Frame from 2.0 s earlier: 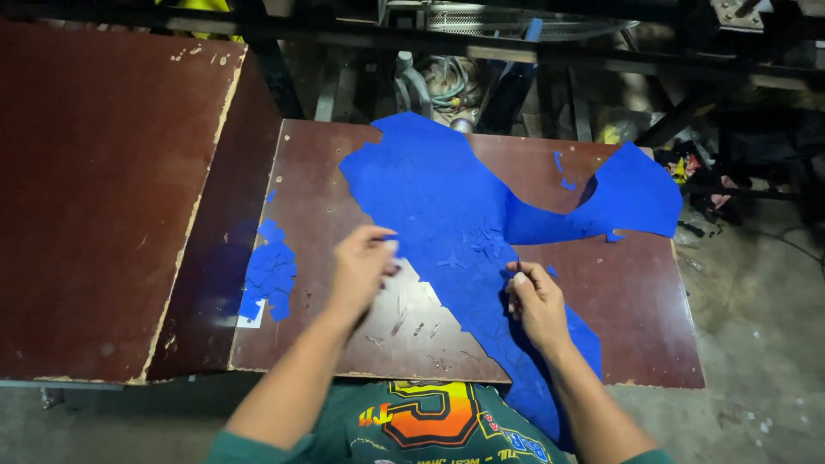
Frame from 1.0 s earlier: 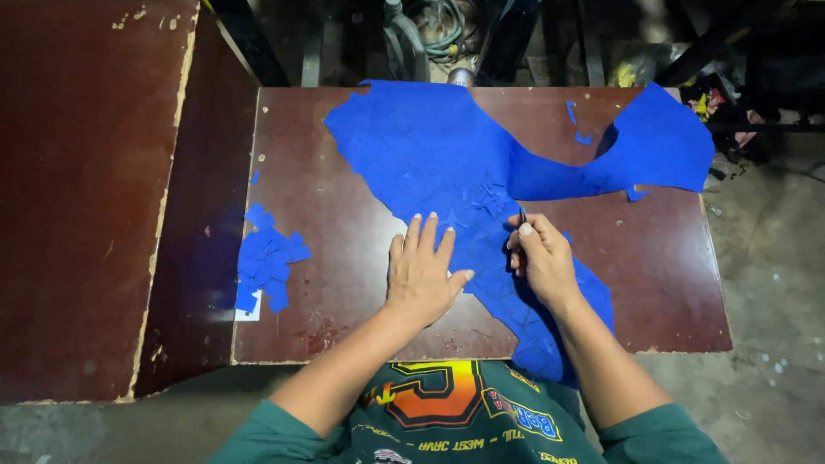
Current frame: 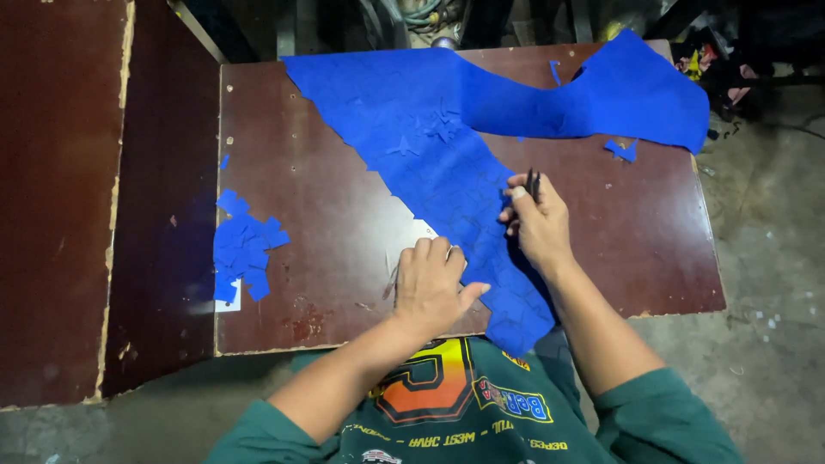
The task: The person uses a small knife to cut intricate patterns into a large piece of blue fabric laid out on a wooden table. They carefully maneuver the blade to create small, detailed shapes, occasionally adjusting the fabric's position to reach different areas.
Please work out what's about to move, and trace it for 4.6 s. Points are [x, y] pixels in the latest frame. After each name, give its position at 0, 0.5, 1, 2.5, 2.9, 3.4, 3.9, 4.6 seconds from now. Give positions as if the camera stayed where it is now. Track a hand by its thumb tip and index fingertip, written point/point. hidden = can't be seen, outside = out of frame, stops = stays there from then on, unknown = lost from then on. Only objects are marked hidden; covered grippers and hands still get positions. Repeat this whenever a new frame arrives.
large blue fabric sheet: [438, 157] [436, 155] [440, 130] [467, 114] [453, 120] [447, 127] [450, 123] [461, 113]
small black cutting tool: [532, 187] [515, 171] [526, 207] [551, 233] [540, 272] [506, 285] [500, 277] [498, 231]
left hand: [486, 288]/[458, 256] [489, 264]/[463, 255] [470, 219]/[467, 227] [486, 212]/[480, 234] [479, 225]/[467, 245] [486, 221]/[446, 243] [481, 214]/[474, 235] [472, 175]/[456, 202]
right hand: [517, 189]/[512, 183] [502, 175]/[493, 169] [521, 205]/[511, 188] [517, 232]/[525, 245] [545, 259]/[519, 286] [503, 280]/[492, 292] [498, 273]/[491, 290] [497, 229]/[482, 237]

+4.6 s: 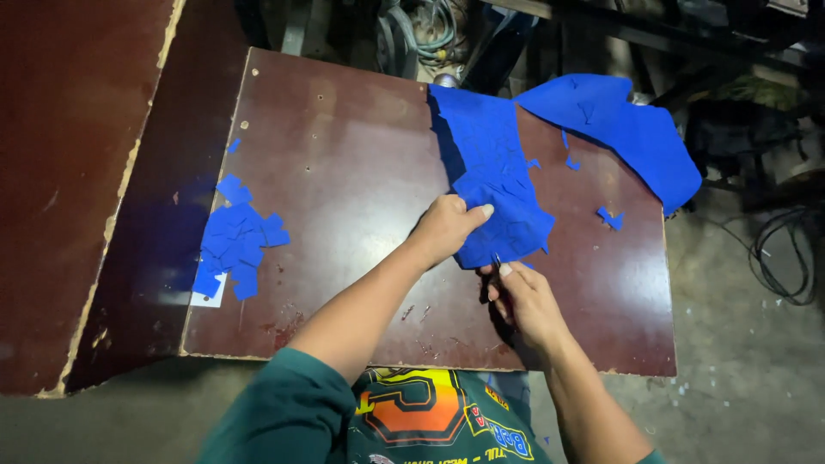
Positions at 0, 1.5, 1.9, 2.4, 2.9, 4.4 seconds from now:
small black cutting tool: [499, 269] [501, 288] [491, 291] [494, 285] [494, 284] [488, 288]
left hand: [486, 212]/[466, 234] [476, 256]/[476, 263] [477, 260]/[478, 267] [478, 262]/[479, 270] [479, 263]/[478, 272] [472, 265]/[474, 275]
right hand: [500, 268]/[483, 272] [499, 293]/[481, 287] [489, 286]/[468, 293] [493, 282]/[475, 291] [494, 281]/[477, 292] [489, 288]/[471, 300]

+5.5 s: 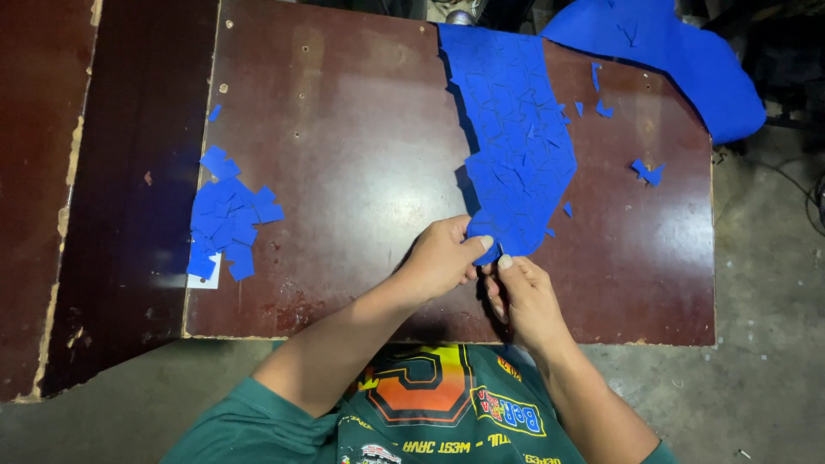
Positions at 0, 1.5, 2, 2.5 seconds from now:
left hand: [487, 242]/[488, 253] [486, 249]/[483, 260] [481, 226]/[484, 233] [481, 240]/[485, 246]
right hand: [503, 254]/[485, 272] [497, 257]/[489, 296] stops

